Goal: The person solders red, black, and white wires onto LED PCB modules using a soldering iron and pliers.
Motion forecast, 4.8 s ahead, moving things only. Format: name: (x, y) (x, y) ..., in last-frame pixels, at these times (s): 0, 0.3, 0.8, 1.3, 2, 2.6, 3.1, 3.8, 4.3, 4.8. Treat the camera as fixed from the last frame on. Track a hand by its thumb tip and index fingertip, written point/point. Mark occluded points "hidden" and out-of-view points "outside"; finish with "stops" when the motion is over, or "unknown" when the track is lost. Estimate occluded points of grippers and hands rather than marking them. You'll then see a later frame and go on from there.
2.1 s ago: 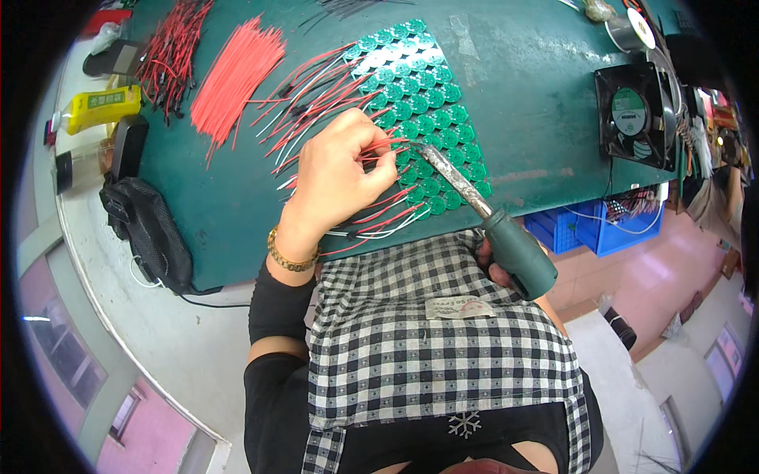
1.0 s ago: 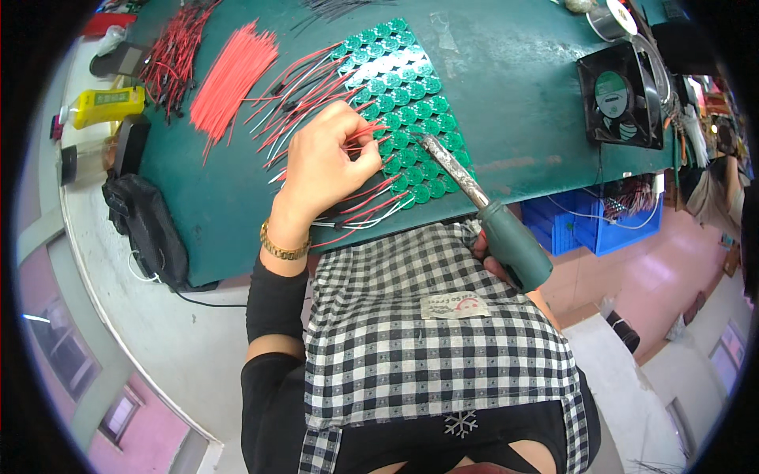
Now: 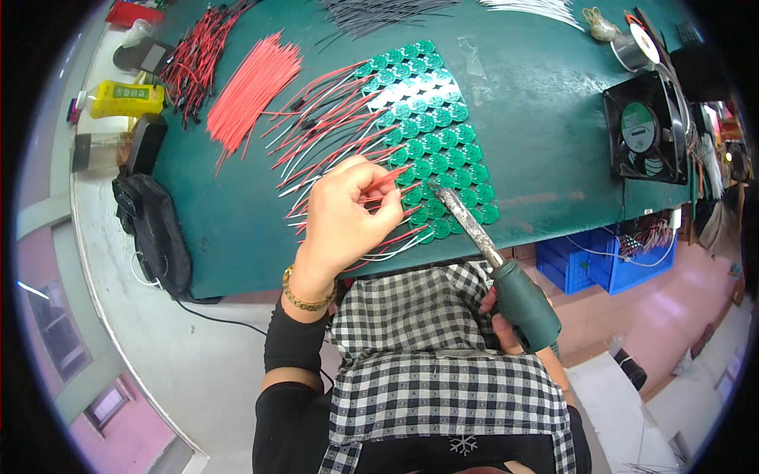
small bunch of red wires: (383, 182) (382, 185) (384, 187) (380, 184) (400, 207) (401, 205) (399, 203) (380, 189) (388, 224) (387, 226)
left hand: (391, 193)/(386, 189) (389, 198)/(382, 195) (390, 197)/(385, 193) (388, 194)/(380, 195) (404, 210)/(404, 205) (404, 208)/(405, 201) (405, 205)/(403, 199) (380, 188)/(387, 179) (393, 229)/(389, 224) (393, 228)/(388, 228)
right hand: (483, 320)/(492, 287) (483, 317)/(491, 292) (490, 318)/(495, 289) (490, 318)/(498, 289) (487, 322)/(493, 296) (488, 320)/(491, 296) (491, 317)/(494, 292) (501, 306)/(498, 295) (496, 323)/(501, 295) (491, 326)/(495, 298)

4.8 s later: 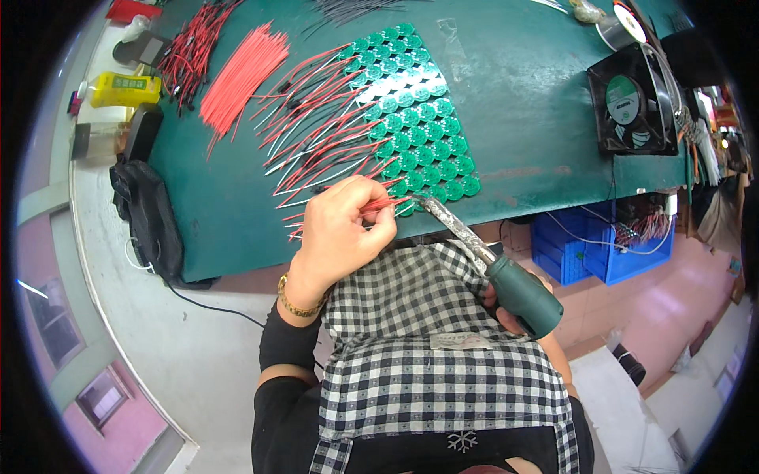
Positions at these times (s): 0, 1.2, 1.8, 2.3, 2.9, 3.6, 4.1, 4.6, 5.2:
green soldering gun: (505, 275) (542, 226) (557, 206) (549, 223) (563, 218) (574, 131) (484, 105) (480, 115) (496, 116)
small bunch of black wires: hidden hidden hidden outside (450, 22) (328, 41) (336, 72) stops
left hand: (384, 207)/(379, 206) (238, 154)/(255, 145) (370, 4)/outside outside (425, 4)/(418, 3) (345, 51)/(339, 53) (348, 77)/(343, 75) (349, 74)/(345, 68) (350, 73)/(345, 67)
right hand: (486, 313)/(491, 284) (523, 272)/(515, 232) (540, 252)/(530, 218) (531, 265)/(517, 227) (542, 264)/(530, 221) (554, 213)/(543, 160) (481, 172)/(471, 137) (476, 181)/(473, 161) (478, 189)/(476, 149)

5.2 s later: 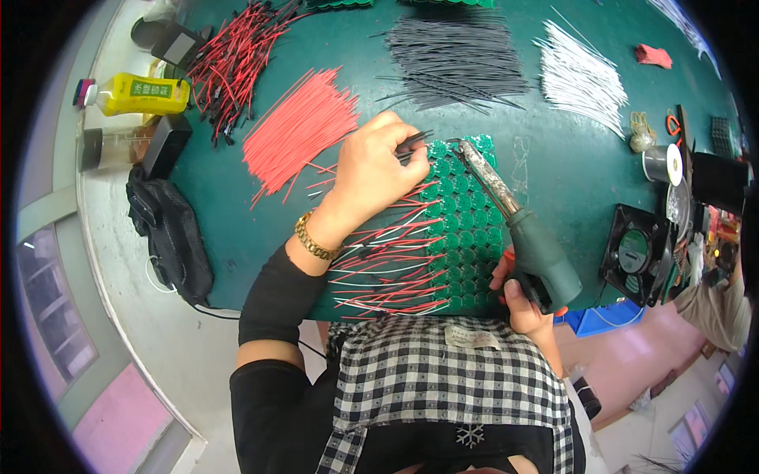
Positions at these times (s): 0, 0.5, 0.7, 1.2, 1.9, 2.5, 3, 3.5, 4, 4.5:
green soldering gun: (527, 228) (533, 234) (556, 239) (511, 241) (515, 244) (503, 237) (531, 246) (538, 258) (524, 251) (517, 248)
small bunch of black wires: (409, 143) (412, 143) (409, 142) (415, 158) (415, 157) (415, 156) (416, 155) (418, 146) (411, 162) (417, 161)
left hand: (418, 150)/(415, 141) (420, 151)/(415, 143) (418, 150)/(412, 143) (422, 168)/(417, 161) (420, 166)/(418, 156) (421, 165)/(418, 154) (427, 169)/(422, 158) (427, 154)/(421, 142) (417, 172)/(413, 162) (423, 176)/(418, 166)
right hand: (499, 284)/(503, 245) (507, 288)/(508, 258) (525, 294)/(528, 252) (496, 297)/(498, 269) (492, 297)/(497, 276) (491, 290)/(492, 281) (504, 298)/(508, 256) (510, 304)/(516, 274) (504, 298)/(505, 279) (498, 291)/(500, 281)

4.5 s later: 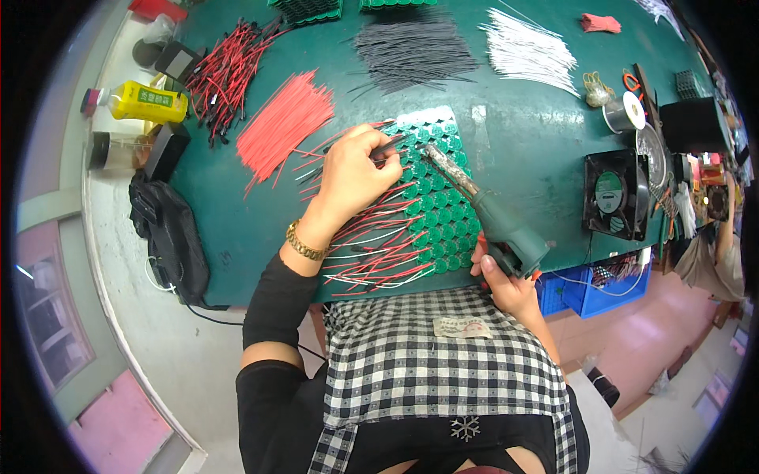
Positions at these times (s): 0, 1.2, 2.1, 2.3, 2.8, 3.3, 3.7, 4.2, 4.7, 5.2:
green soldering gun: (491, 212) (503, 214) (498, 226) (497, 225) (487, 225) (491, 227) (503, 244) (489, 243) (483, 240) (547, 271)
small bunch of black wires: (385, 146) (389, 150) (390, 156) (392, 156) (395, 163) (395, 162) (395, 161) (397, 173) stops
left hand: (392, 158)/(387, 150) (395, 155)/(390, 150) (397, 161)/(393, 154) (398, 163)/(394, 156) (399, 168)/(395, 161) (401, 168)/(396, 158) (401, 167)/(397, 158) (405, 179)/(400, 168) stops
right hand: (480, 258)/(480, 248) (488, 264)/(489, 240) (480, 273)/(480, 257) (481, 272)/(481, 259) (475, 272)/(476, 262) (475, 274)/(477, 263) (483, 287)/(482, 268) (475, 287)/(475, 275) (471, 284)/(473, 269) (506, 298)/(522, 262)

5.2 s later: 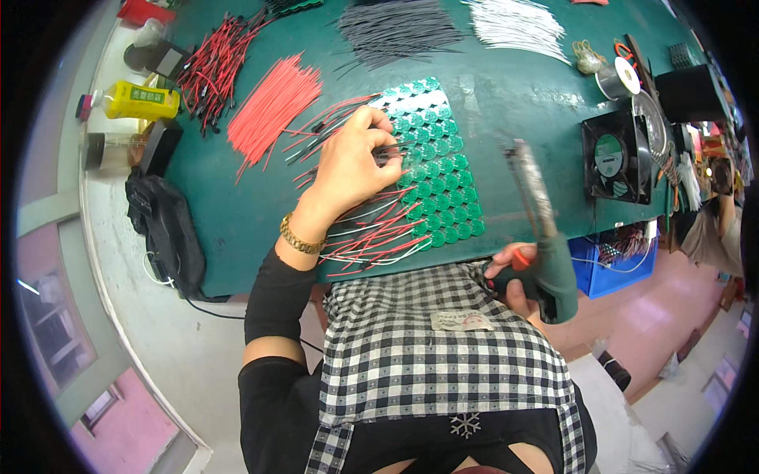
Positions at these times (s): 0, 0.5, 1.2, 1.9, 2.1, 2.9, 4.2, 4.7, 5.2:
green soldering gun: (553, 251) (515, 219) (490, 234) (479, 228) (478, 228) (497, 227) (491, 241) (499, 248) (499, 258)
small bunch of black wires: (385, 153) (378, 144) (374, 167) (375, 170) (374, 169) (371, 164) (379, 177) (367, 169) (378, 200)
left hand: (394, 162)/(386, 152) (385, 150)/(380, 138) (382, 170)/(379, 164) (386, 172)/(381, 169) unknown
right hand: (510, 283)/(524, 243) (487, 264)/(491, 230) (469, 277)/(472, 249) (466, 273)/(467, 250) (467, 273)/(467, 249) (475, 266)/(474, 251) (465, 278)/(467, 254) (472, 280)/(476, 255) (482, 286)/(482, 260)

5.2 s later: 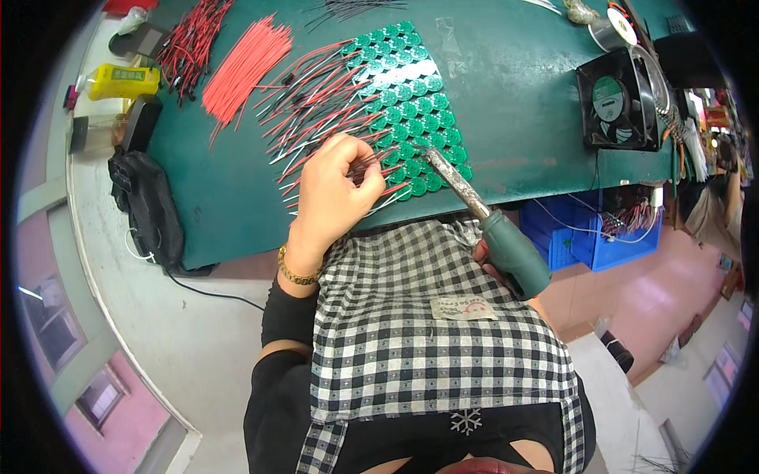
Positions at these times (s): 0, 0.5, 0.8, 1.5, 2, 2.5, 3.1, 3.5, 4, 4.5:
green soldering gun: (499, 230) (483, 224) (493, 225) (486, 218) (500, 220) (519, 225) (513, 254) (499, 246) (510, 244) (504, 241)
small bunch of black wires: (364, 166) (362, 168) (365, 166) (367, 163) (366, 164) (369, 168) (381, 186) (381, 181) stops
left hand: (371, 167)/(367, 163) (365, 168)/(360, 164) (369, 168)/(363, 162) (371, 165)/(365, 162) (371, 165)/(363, 161) (372, 172)/(365, 168) (389, 186)/(386, 178) (388, 180)/(384, 174) stops
right hand: (482, 260)/(481, 233) (464, 264)/(475, 230) (467, 259)/(478, 227) (466, 260)/(471, 235) (475, 250)/(480, 228) (487, 254)/(487, 241) (487, 282)/(487, 261) (478, 279)/(477, 262) (482, 275)/(484, 256) (479, 273)/(479, 261)

